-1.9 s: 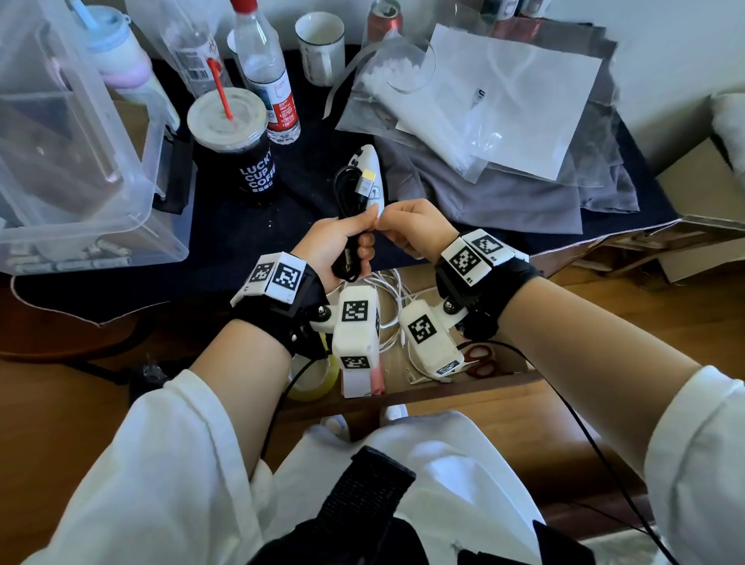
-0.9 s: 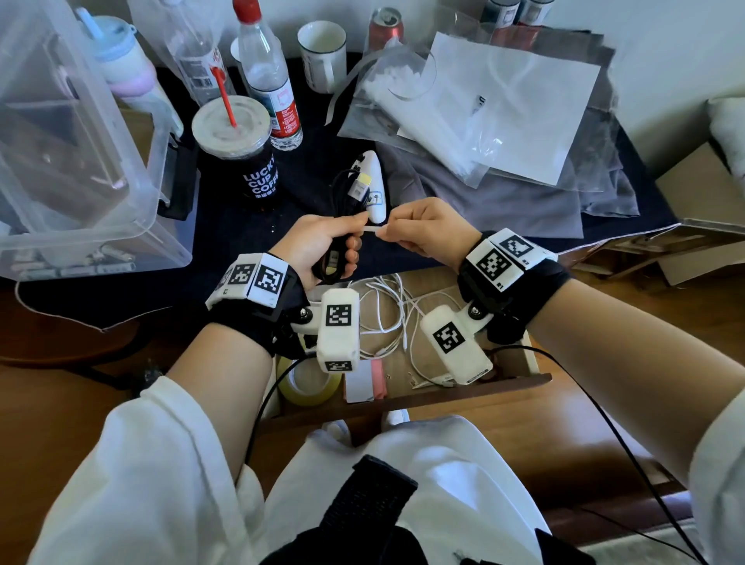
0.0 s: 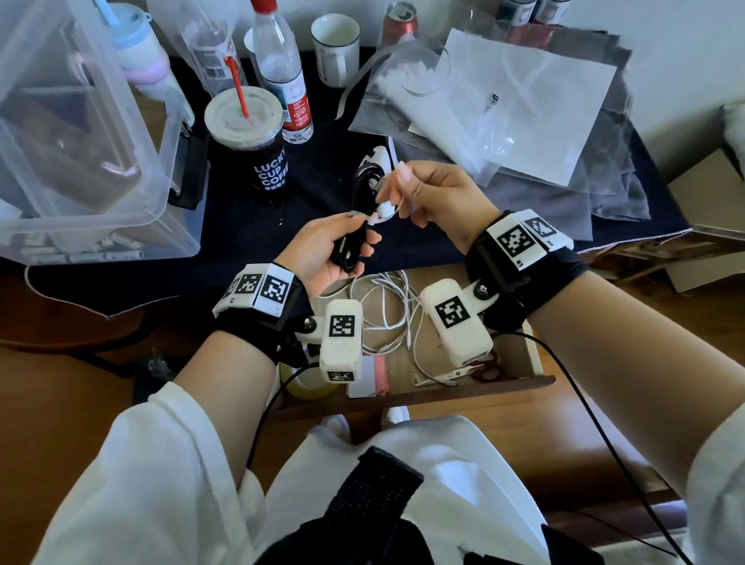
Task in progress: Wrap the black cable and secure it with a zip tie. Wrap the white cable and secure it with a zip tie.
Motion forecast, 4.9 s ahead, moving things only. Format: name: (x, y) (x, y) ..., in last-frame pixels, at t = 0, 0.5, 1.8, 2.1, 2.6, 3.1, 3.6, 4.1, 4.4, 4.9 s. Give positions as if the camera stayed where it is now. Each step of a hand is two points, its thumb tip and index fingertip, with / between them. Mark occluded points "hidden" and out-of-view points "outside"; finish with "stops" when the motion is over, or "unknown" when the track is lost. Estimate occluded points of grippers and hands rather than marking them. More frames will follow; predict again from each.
black cable: (360, 213) (375, 213) (371, 259) (369, 272) (398, 292) (385, 282) (416, 306) (477, 324) (477, 324) (474, 315)
white zip tie: (383, 210) (392, 215) (412, 251) (413, 263) (398, 259) (389, 280) (416, 304) (504, 353) hidden hidden
left hand: (358, 217)/(375, 221) (368, 214)/(387, 213) (389, 242)/(398, 236) (396, 258)/(402, 254) (404, 292)/(408, 288) (373, 273)/(386, 280) (408, 311)/(412, 333) (427, 335)/(430, 338) (417, 323)/(407, 330) (381, 320)/(370, 315)
right hand: (389, 171)/(392, 205) (401, 197)/(418, 204) (382, 226)/(378, 222) (385, 233)/(384, 236) (385, 214)/(384, 219) (401, 288)/(400, 297) (419, 303)/(415, 301) (470, 314)/(478, 324) (468, 313)/(477, 325) (469, 318)/(486, 317)

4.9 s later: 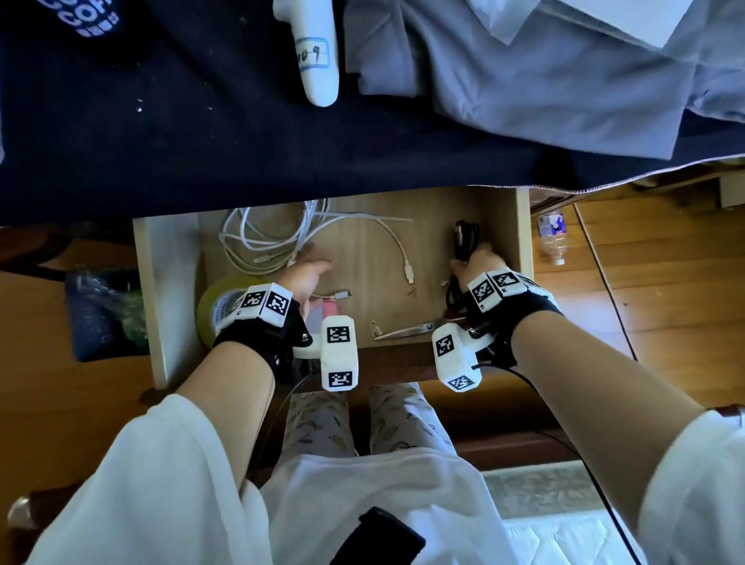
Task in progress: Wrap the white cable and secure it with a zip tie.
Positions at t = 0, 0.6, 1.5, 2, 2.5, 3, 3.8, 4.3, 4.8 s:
black cable: (462, 254) (435, 264) (435, 257) stops
thick white cable: (274, 235) (274, 235) (274, 235) (303, 232) (304, 195) (290, 141) (309, 199) (317, 207) (323, 68)
white zip tie: (375, 217) (375, 217) (375, 217) (372, 230) (368, 252) (392, 283) (385, 159) (409, 100) hidden
thin white cable: (363, 221) (363, 221) (363, 221) (363, 221) (363, 221) (346, 244) (311, 263) (322, 239) (308, 235)
left hand: (332, 261)/(322, 250) (302, 267)/(312, 260) (261, 252)/(261, 221) (307, 270)/(316, 281) (259, 267)/(268, 167) (266, 220)/(286, 224) (211, 154)/(225, 144) (273, 188)/(283, 171) (245, 173)/(258, 117)
right hand: (453, 261)/(478, 258) (444, 258)/(458, 235) (312, 256)/(317, 232) (328, 201)/(329, 215) (340, 85)/(300, 79) outside (330, 184)/(325, 194) (329, 119)/(312, 204) outside

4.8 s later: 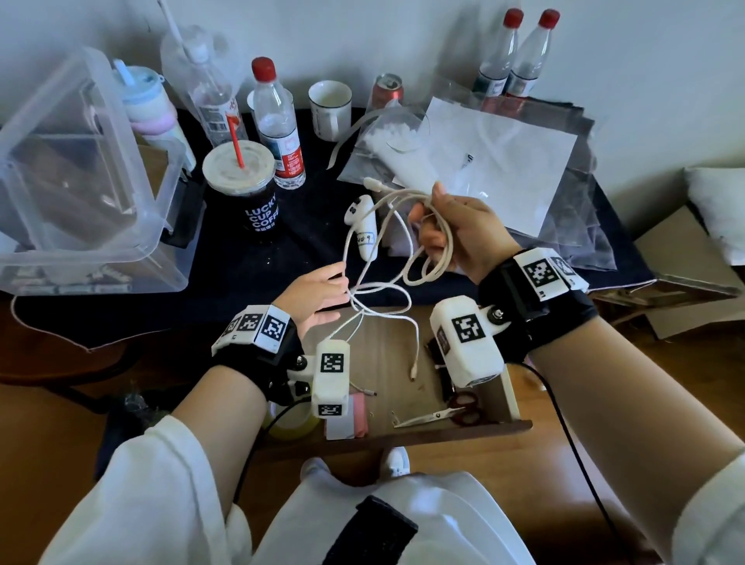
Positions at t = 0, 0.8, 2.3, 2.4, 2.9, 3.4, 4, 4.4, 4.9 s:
thick white cable: (398, 245) (408, 238) (400, 265) (402, 264) (411, 275) (413, 279) (413, 263) (400, 283) (384, 289)
white zip tie: hidden hidden (448, 247) (446, 252) (462, 254) (467, 255) (471, 232) (461, 254) (449, 247)
thin white cable: (355, 332) (357, 353) hidden hidden (363, 345) (364, 340) (380, 349) (384, 360) (397, 374)
left hand: (347, 285)/(349, 264) (395, 317)/(386, 270) (370, 303)/(383, 302) (385, 297)/(398, 302) (353, 312)/(362, 315) (332, 300)/(348, 300) (368, 309)/(371, 310) (382, 268)/(394, 271) (380, 269)/(390, 280)
right hand: (433, 182)/(412, 219) (450, 171)/(421, 210) (403, 272)/(410, 285) (405, 275)/(412, 289) (414, 280)/(423, 295) (425, 280)/(430, 291) (416, 258)/(421, 270) (382, 290)/(392, 295) (371, 296)/(381, 288)

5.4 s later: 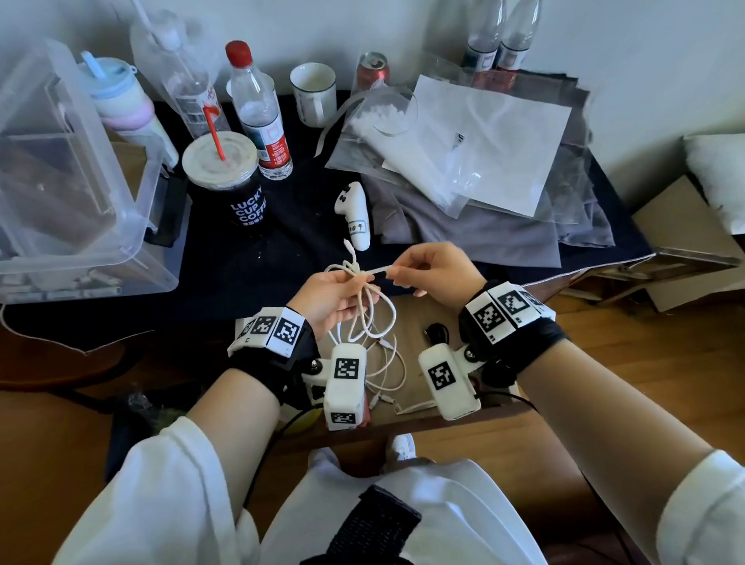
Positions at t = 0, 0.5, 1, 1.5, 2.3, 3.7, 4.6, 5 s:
thick white cable: (363, 305) (366, 312) (367, 318) (362, 319) (366, 330) (366, 325) (365, 331) (361, 330)
white zip tie: (380, 270) (385, 283) (387, 278) (376, 285) (400, 321) (415, 303) (366, 284) (364, 292)
left hand: (364, 274)/(375, 279) (372, 289)/(383, 286) (380, 293)/(385, 292) (371, 288)/(383, 296) (369, 281)/(373, 297) (367, 274)/(345, 301) (377, 289)/(381, 269) (360, 287)/(366, 286)
right hand: (385, 268)/(387, 275) (387, 271)/(390, 281) (364, 294)/(361, 275) (368, 293)/(378, 285) (370, 287)/(382, 290) (375, 293)/(383, 292) (376, 287)/(380, 287) (370, 300)/(375, 299)

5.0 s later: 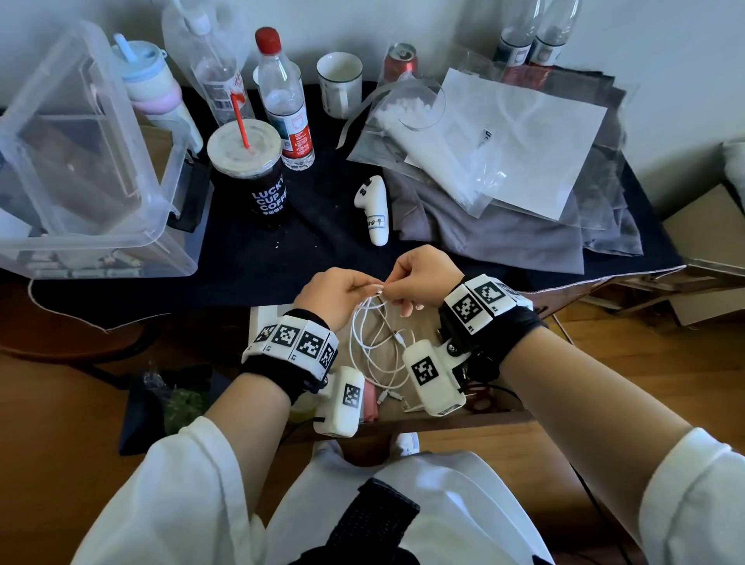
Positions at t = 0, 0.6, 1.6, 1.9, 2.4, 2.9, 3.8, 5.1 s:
thick white cable: (375, 326) (317, 303) (319, 308) (357, 302) (397, 282) (402, 258) (388, 242) (406, 256)
white zip tie: (382, 289) (338, 265) (303, 212) (330, 225) stops
left hand: (377, 283)/(383, 282) (265, 280)/(265, 299) (292, 281)/(309, 296) (342, 268)/(358, 287) (380, 272)/(379, 270) (371, 290)/(363, 289) (373, 261)/(379, 258) (384, 239)/(394, 244)
right hand: (386, 296)/(391, 296) (420, 265)/(423, 263) (359, 263)/(356, 248) (360, 290)/(354, 283) (419, 281)/(423, 293) (422, 275)/(428, 279) (415, 265)/(411, 267) (405, 273)/(404, 282)

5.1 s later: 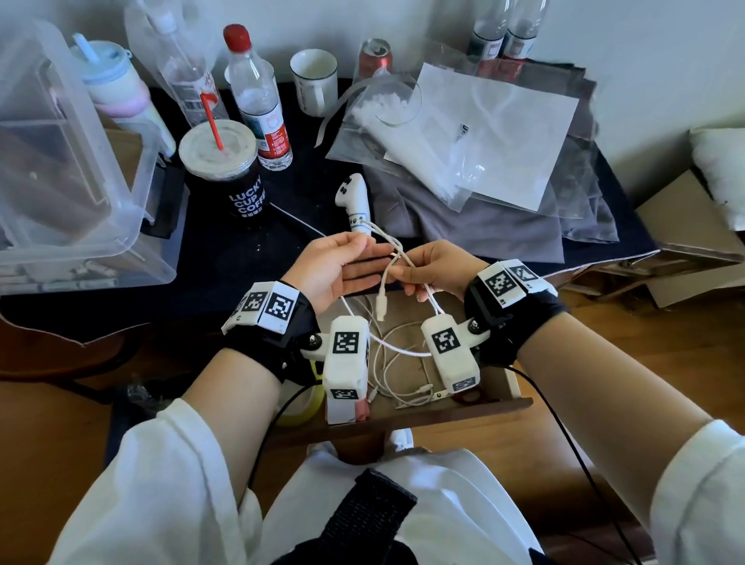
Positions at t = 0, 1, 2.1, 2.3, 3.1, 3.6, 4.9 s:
thick white cable: (389, 254) (375, 207) (333, 254) (331, 256) (369, 274) (380, 246) (381, 250)
left hand: (365, 237)/(376, 242) (338, 255)/(348, 281) (336, 226)/(340, 206) (344, 236)/(354, 224) (368, 233)/(383, 296) (349, 212)/(359, 243) (366, 226)/(372, 254)
right hand: (388, 270)/(388, 280) (425, 190)/(413, 217) (358, 297)/(356, 300) (360, 285)/(363, 286) (388, 245)/(366, 234) (390, 225)/(383, 246) (406, 211)/(405, 220)

